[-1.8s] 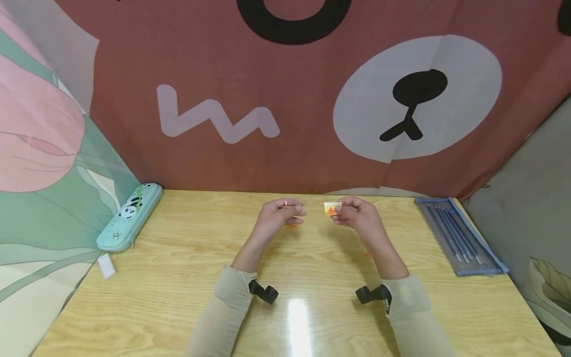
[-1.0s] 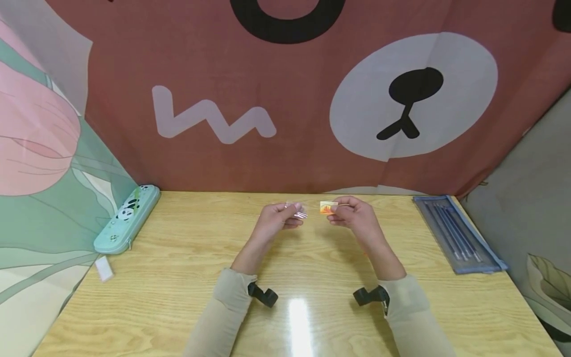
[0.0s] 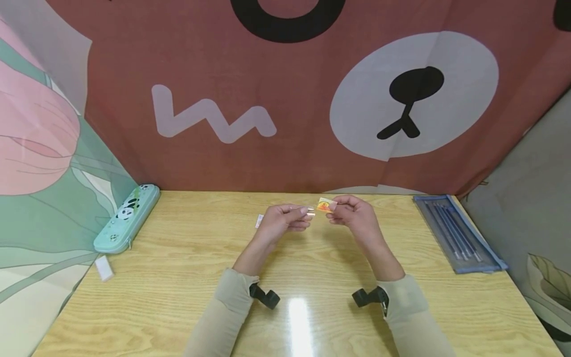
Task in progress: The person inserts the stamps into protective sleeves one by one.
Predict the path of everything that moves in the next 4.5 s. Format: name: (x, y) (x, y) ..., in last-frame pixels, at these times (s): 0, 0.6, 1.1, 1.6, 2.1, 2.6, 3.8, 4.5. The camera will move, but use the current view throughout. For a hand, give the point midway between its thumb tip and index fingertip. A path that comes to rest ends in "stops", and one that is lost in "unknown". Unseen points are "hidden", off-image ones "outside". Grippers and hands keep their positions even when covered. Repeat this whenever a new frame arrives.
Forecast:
orange and yellow stamp: (326, 205) (324, 206) (322, 208) (320, 211) (320, 214) stops

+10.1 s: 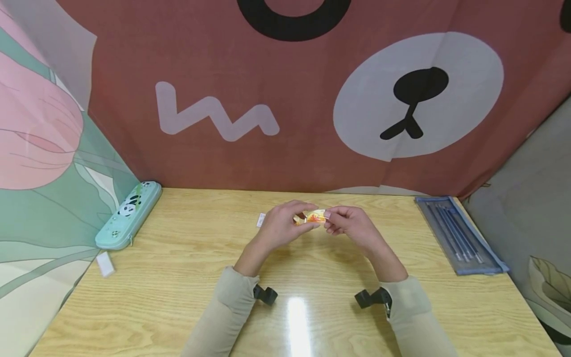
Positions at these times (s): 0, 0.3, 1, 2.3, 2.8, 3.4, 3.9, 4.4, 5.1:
left hand: (321, 217) (321, 217) (321, 211) (320, 216) (319, 220) (321, 216) (338, 212) (358, 219) (353, 228)
right hand: (325, 216) (326, 215) (345, 206) (375, 235) (376, 245) (377, 247) stops

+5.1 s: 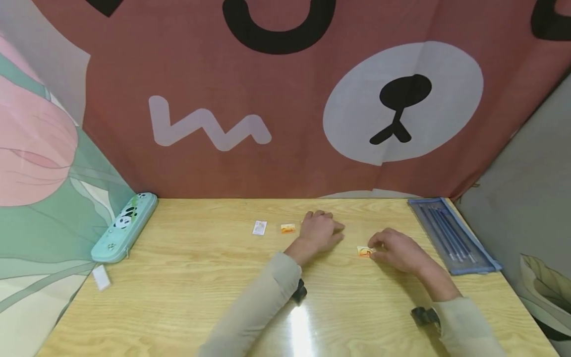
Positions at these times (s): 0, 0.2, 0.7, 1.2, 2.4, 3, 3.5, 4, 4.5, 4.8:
orange and yellow stamp: (365, 251) (365, 251) (365, 251) (363, 250) (360, 228) (341, 215) (327, 211) stops
clear plastic stamp sleeve: hidden hidden hidden (339, 231) (325, 218) (307, 210) (301, 213) (298, 214) (303, 212) (305, 212)
left hand: (348, 232) (343, 234) (341, 230) (340, 233) (332, 219) (310, 211) (304, 211) (303, 210) (306, 212) (307, 212)
right hand: (371, 253) (371, 253) (369, 253) (368, 253) (366, 227) (346, 212) (334, 207) stops

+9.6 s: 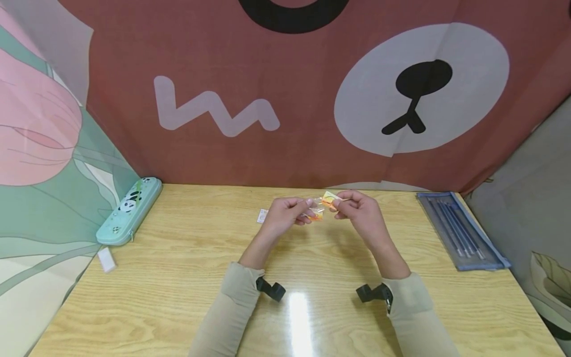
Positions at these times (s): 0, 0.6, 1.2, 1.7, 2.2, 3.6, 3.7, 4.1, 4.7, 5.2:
right hand: (337, 201) (337, 203) (334, 205) (333, 207) (333, 213) (335, 209) (334, 209) (333, 211) (336, 207) (338, 203)

